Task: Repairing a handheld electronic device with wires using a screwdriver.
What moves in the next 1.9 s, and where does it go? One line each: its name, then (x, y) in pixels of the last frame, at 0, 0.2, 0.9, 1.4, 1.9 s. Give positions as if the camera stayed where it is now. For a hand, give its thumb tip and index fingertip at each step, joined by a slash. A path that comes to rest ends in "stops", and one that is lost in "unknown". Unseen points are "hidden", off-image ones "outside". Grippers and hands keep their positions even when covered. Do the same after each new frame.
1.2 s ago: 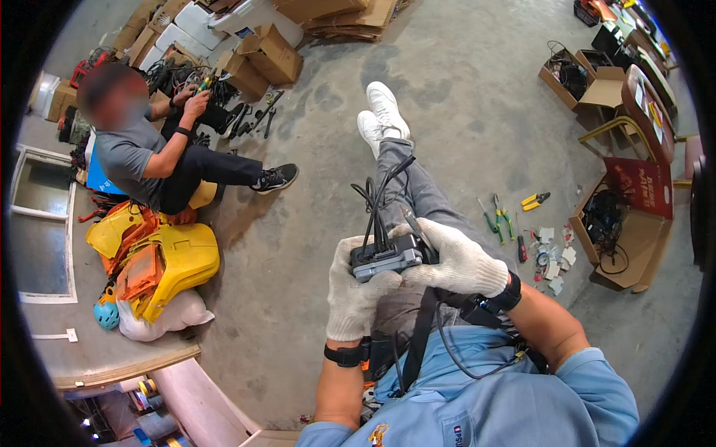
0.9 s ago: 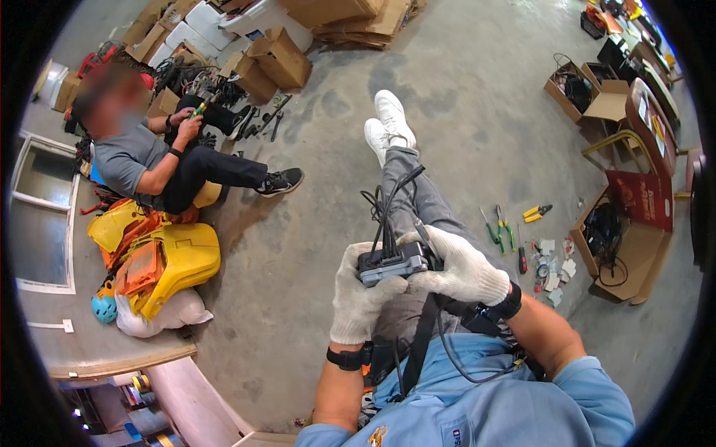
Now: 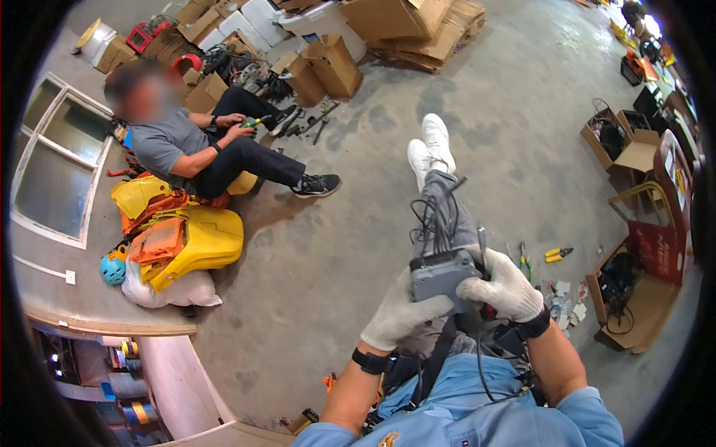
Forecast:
left hand: (452, 302)/(453, 266) (449, 301)/(450, 265) (448, 300)/(447, 266) (415, 292)/(430, 256) (416, 279)/(428, 238)
right hand: (458, 287)/(452, 257) (455, 285)/(453, 251) (454, 287)/(447, 257) (467, 270)/(454, 263) (466, 258)/(448, 276)

